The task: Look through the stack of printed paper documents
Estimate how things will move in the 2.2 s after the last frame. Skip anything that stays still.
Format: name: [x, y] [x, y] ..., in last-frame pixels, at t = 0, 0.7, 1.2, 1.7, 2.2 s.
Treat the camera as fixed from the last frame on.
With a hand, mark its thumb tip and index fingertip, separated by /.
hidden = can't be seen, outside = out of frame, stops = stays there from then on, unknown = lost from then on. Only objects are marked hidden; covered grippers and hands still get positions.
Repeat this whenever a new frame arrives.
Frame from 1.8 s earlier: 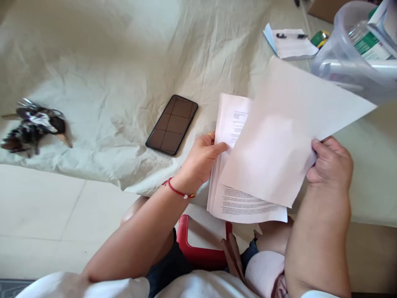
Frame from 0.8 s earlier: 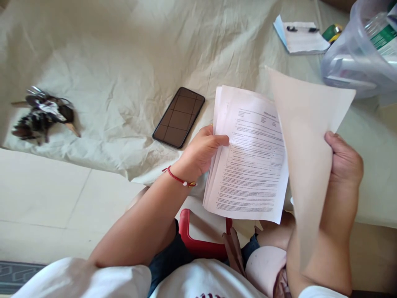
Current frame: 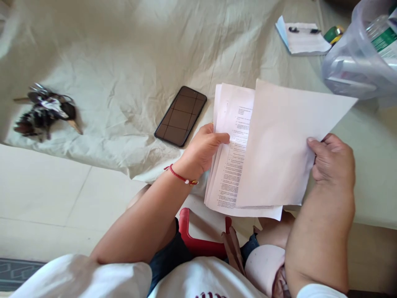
stack of printed paper documents: [270, 149] [261, 152] [262, 153] [263, 151] [268, 147]
left hand: [233, 143]/[236, 131] [232, 142]/[232, 133] [240, 142]/[235, 130] [236, 128]/[235, 130] [236, 130]/[234, 129]
right hand: [305, 141]/[310, 136] [291, 142]/[297, 138] [293, 142]/[300, 137] [295, 141]/[300, 137] [305, 139]/[311, 132]

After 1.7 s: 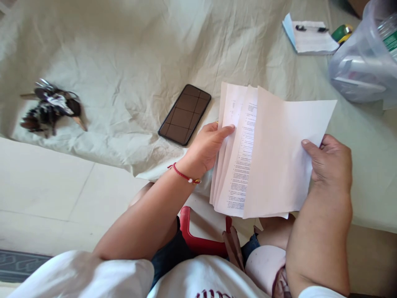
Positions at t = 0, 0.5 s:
right hand: [300, 142]/[305, 138] [310, 140]/[316, 134]

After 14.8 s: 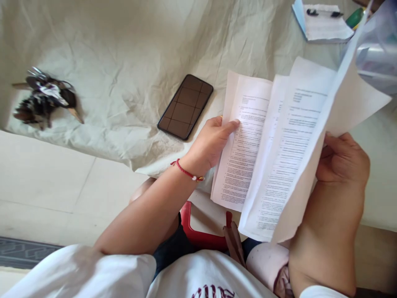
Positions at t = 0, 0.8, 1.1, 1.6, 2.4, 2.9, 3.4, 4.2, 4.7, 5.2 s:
stack of printed paper documents: [282, 149] [273, 147] [275, 145] [276, 143] [290, 145] [334, 182] [296, 149] [281, 133] stops
left hand: [244, 120]/[241, 124] [254, 121]/[247, 121] [243, 115]/[235, 124] [240, 119]/[237, 127] [239, 120]/[238, 127] [241, 120]/[238, 126] [243, 119]/[237, 126] [249, 122]/[245, 124] [251, 115]/[245, 124] unknown
right hand: [317, 135]/[328, 126] [303, 138]/[312, 132] [309, 137]/[319, 127] [309, 138]/[319, 128] [321, 137]/[335, 120] [337, 129]/[324, 128] [317, 135]/[329, 121] [317, 134]/[329, 130] stops

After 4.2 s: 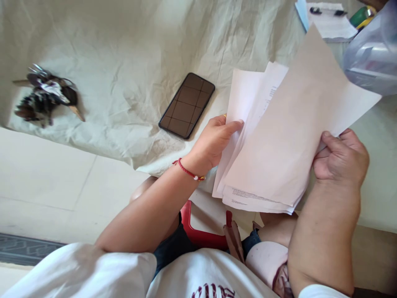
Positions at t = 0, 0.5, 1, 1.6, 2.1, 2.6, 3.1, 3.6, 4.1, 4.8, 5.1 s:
stack of printed paper documents: [282, 132] [283, 132] [283, 134] [279, 137] [281, 140] [287, 138] [293, 134] [296, 131] [302, 132] [295, 126] [298, 122]
right hand: [318, 134]/[331, 130] [318, 135]/[331, 132] [319, 136]/[331, 133] [308, 135]/[321, 125] [314, 135]/[326, 127] [320, 136]/[336, 129] [340, 138]/[358, 128] [334, 137]/[349, 131] [326, 135]/[345, 123] [321, 131]/[334, 119] [322, 131]/[334, 119]

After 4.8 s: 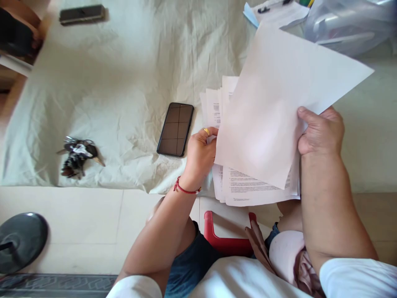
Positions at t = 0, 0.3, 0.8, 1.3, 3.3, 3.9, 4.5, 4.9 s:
stack of printed paper documents: [267, 116] [266, 113] [259, 124] [273, 110] [278, 117] stops
left hand: [232, 136]/[224, 139] [228, 120]/[222, 141] [234, 131]/[211, 141] [224, 125]/[212, 142] [233, 132]/[220, 135] stops
right hand: [296, 112]/[306, 97] [296, 112]/[305, 97] [286, 115]/[295, 103] [307, 115]/[322, 93] [328, 112]/[343, 100] stops

